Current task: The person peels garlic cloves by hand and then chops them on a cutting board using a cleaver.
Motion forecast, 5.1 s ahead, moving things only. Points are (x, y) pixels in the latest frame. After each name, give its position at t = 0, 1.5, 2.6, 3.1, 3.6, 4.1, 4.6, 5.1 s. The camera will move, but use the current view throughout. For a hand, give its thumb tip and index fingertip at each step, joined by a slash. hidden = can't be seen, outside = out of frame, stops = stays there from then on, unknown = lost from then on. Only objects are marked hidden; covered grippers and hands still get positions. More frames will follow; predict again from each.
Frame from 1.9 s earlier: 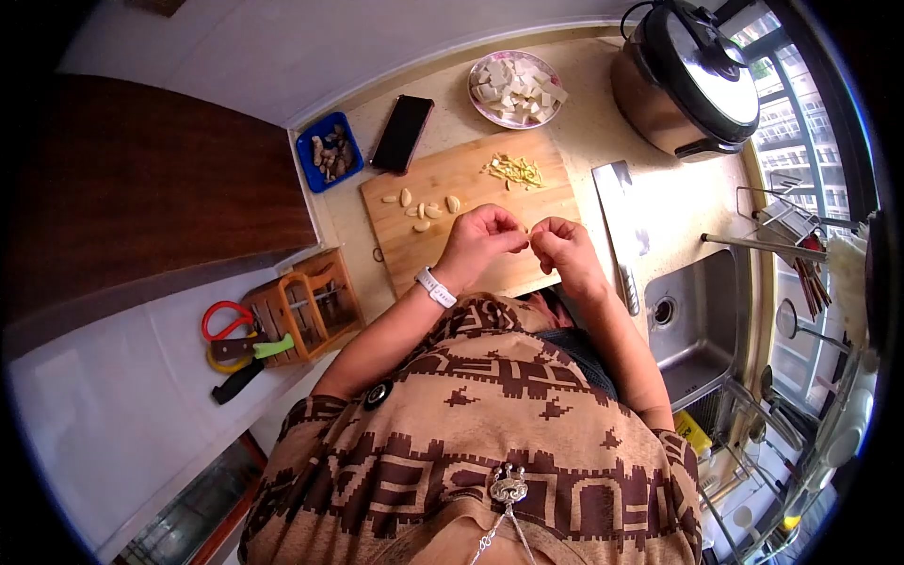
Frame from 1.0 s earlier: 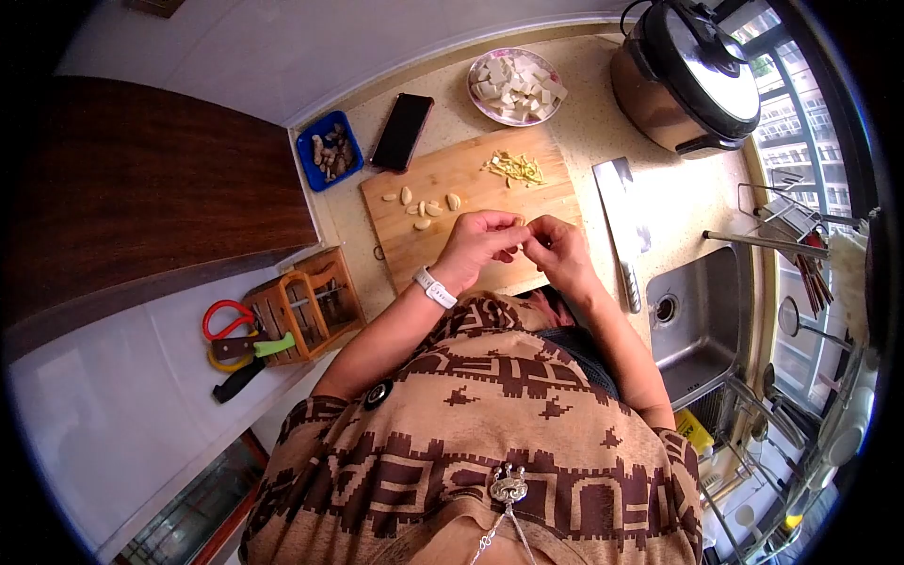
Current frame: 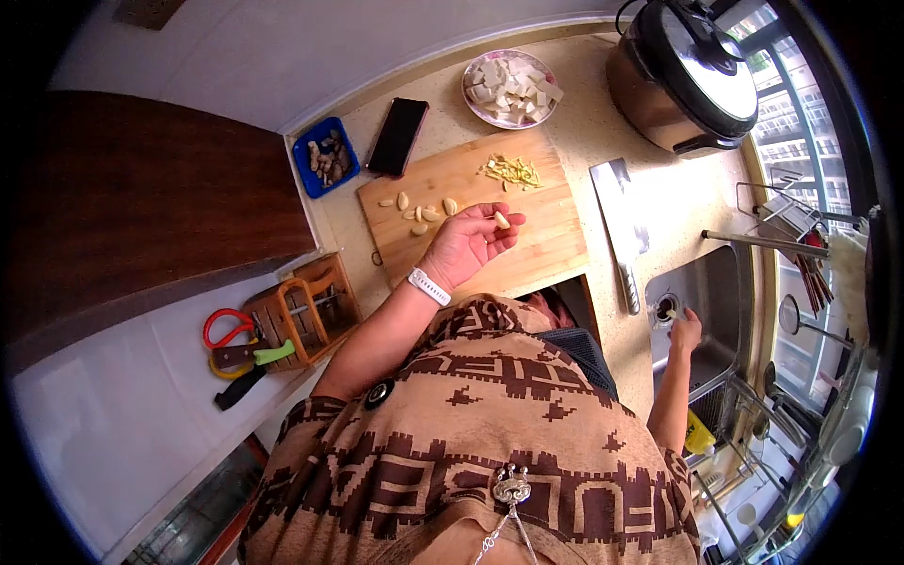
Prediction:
steel cleaver: (617, 218) (501, 225) (487, 212) (483, 208) (478, 206) stops
left hand: (496, 219)/(504, 211) (481, 235)/(482, 228) (495, 235)/(498, 229) (493, 234)/(499, 229) (486, 237)/(490, 236) stops
right hand: (682, 313)/(686, 304) (539, 263)/(542, 253) (532, 257)/(534, 252) (524, 250)/(528, 248) (517, 247)/(521, 240) stops

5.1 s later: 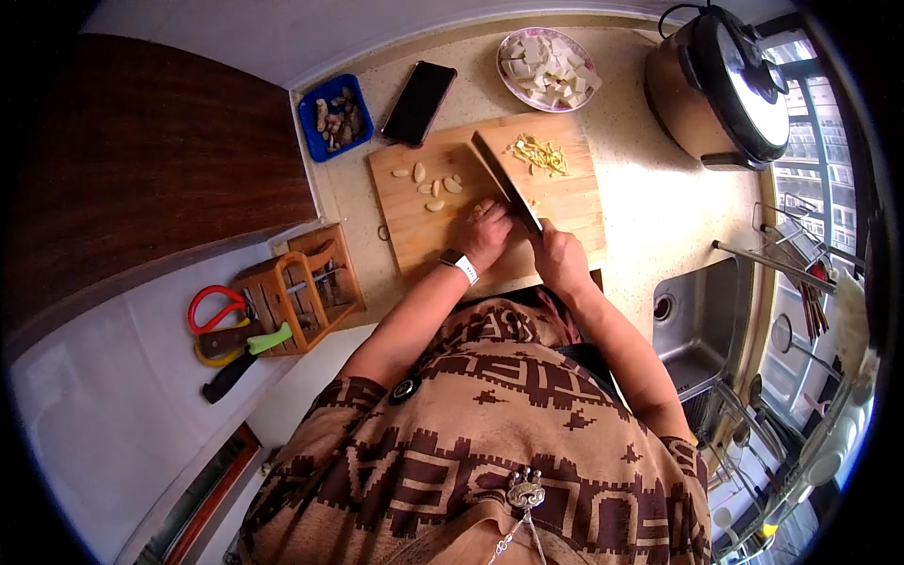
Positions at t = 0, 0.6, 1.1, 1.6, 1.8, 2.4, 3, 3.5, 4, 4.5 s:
pair of peeled garlic cloves: (452, 184) (452, 184) (454, 185) (497, 201) (515, 207) (512, 210) hidden hidden hidden hidden
left hand: (508, 224)/(510, 223) (510, 226)/(511, 223) (448, 189)/(461, 183) (511, 217)/(515, 216) (513, 220)/(516, 217) (511, 223)/(512, 218) stops

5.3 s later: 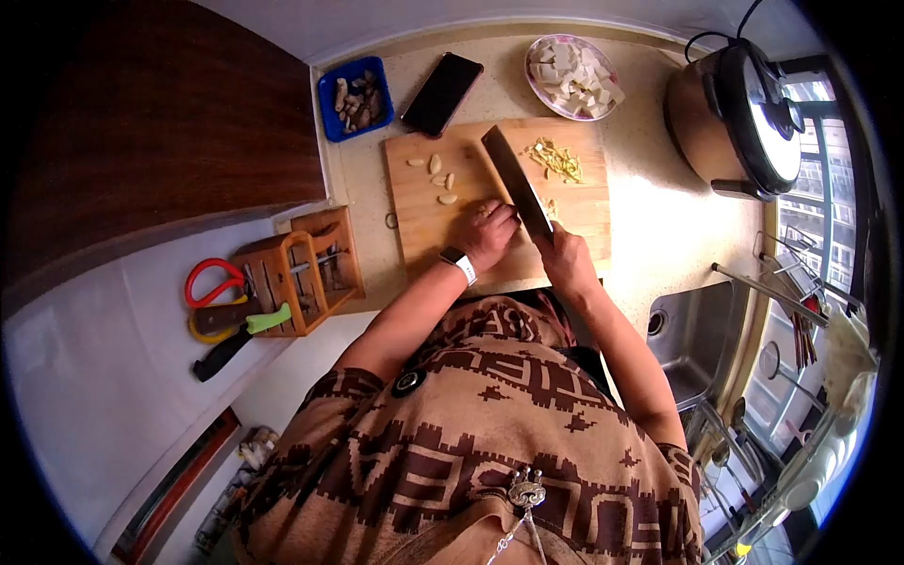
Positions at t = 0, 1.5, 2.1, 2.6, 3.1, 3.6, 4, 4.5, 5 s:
steel cleaver: (520, 185) (530, 192) (531, 201) (515, 204) (513, 197) (509, 192) stops
cluster of peeled garlic cloves: (445, 186) (525, 224) (525, 222) hidden hidden hidden hidden hidden hidden
right hand: (538, 238)/(544, 233) (551, 243)/(555, 235) (557, 255)/(561, 246) (547, 251)/(552, 248) (539, 248)/(545, 241) (534, 241)/(541, 237) (537, 247)/(542, 238) (533, 246)/(541, 240) (531, 242)/(538, 237)

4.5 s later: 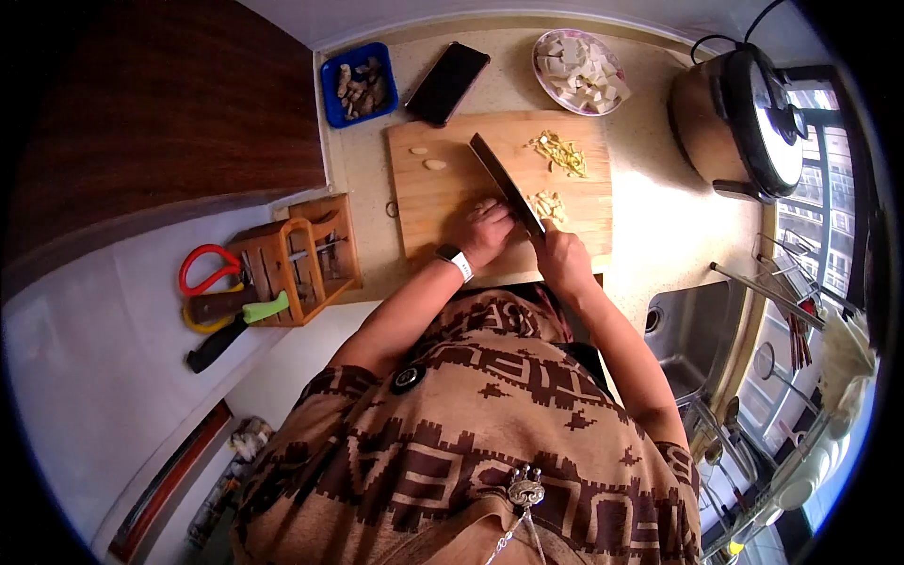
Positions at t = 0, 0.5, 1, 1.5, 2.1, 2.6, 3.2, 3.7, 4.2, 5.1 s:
left hand: (510, 227)/(513, 222) (506, 227)/(510, 226) (502, 231)/(506, 229) (501, 231)/(505, 230) (445, 178)/(446, 168) (516, 222)/(517, 218) (511, 221)/(519, 217) (512, 221)/(511, 219) (509, 223)/(511, 219) (498, 227)/(504, 221)
right hand: (535, 239)/(544, 233) (533, 235)/(540, 230) (533, 238)/(540, 232) (534, 242)/(541, 237) (548, 238)/(555, 234) (550, 241)/(555, 230) (551, 251)/(556, 243) (542, 242)/(550, 241) (539, 243)/(546, 237) (535, 248)/(541, 235)

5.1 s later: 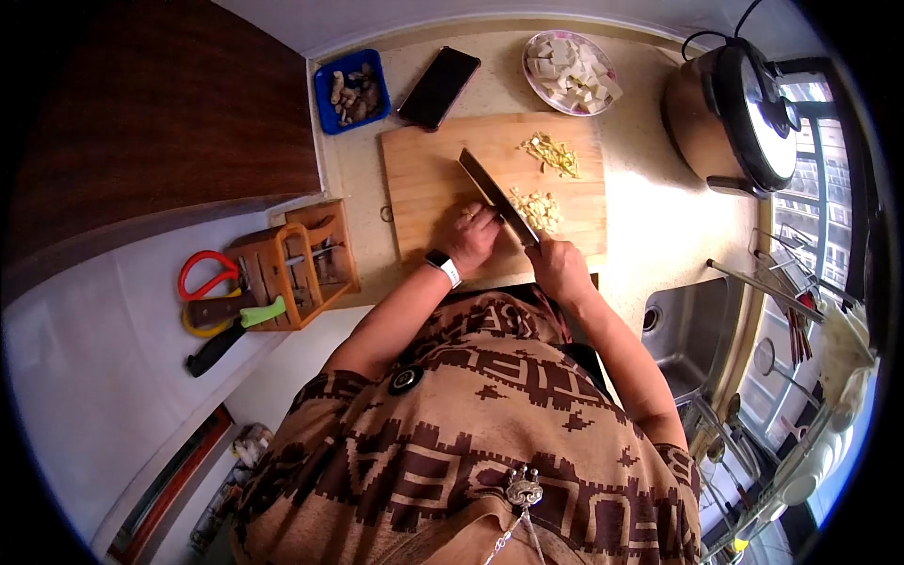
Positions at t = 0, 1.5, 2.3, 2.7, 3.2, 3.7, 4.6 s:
steel cleaver: (500, 198) (538, 194) (527, 187) (513, 194) (529, 189) (509, 206) (560, 139)
left hand: (492, 229)/(497, 224) (518, 224)/(515, 202) (510, 225)/(511, 208) (507, 227)/(513, 210) (512, 232)/(513, 210) (503, 232)/(508, 221) (520, 162)/(520, 132)
right hand: (529, 249)/(535, 236) (562, 247)/(565, 239) (553, 238)/(557, 234) (545, 242)/(552, 239) (555, 236)/(562, 232) (544, 251)/(552, 248) (599, 180)/(598, 173)

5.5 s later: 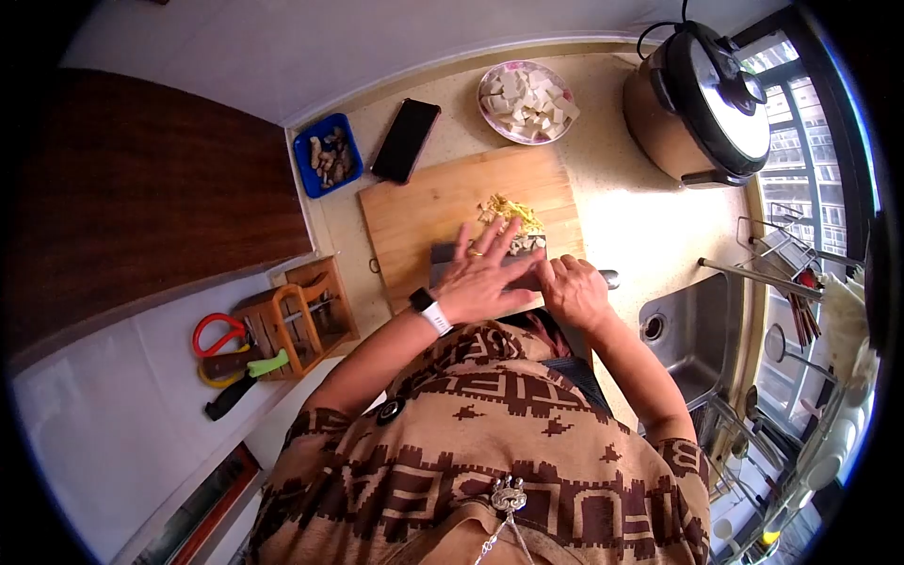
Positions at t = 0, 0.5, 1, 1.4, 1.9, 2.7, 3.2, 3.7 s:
steel cleaver: (508, 263) (532, 270) (562, 228) (564, 221) (565, 236) (616, 235) (613, 224) (613, 227)
left hand: (528, 292)/(534, 244) (517, 260)/(520, 218) (513, 236)/(484, 190) (537, 290)/(548, 253) (540, 283)/(550, 239) (511, 230)/(508, 222) (514, 253)/(508, 235) (472, 203)/(516, 214)
right hand: (549, 281)/(552, 277) (581, 293)/(584, 290) (581, 277)/(584, 265) (572, 263)/(571, 272) (577, 278)/(579, 288) (614, 293)/(623, 274) (611, 282)/(628, 259) (607, 283)/(624, 263)

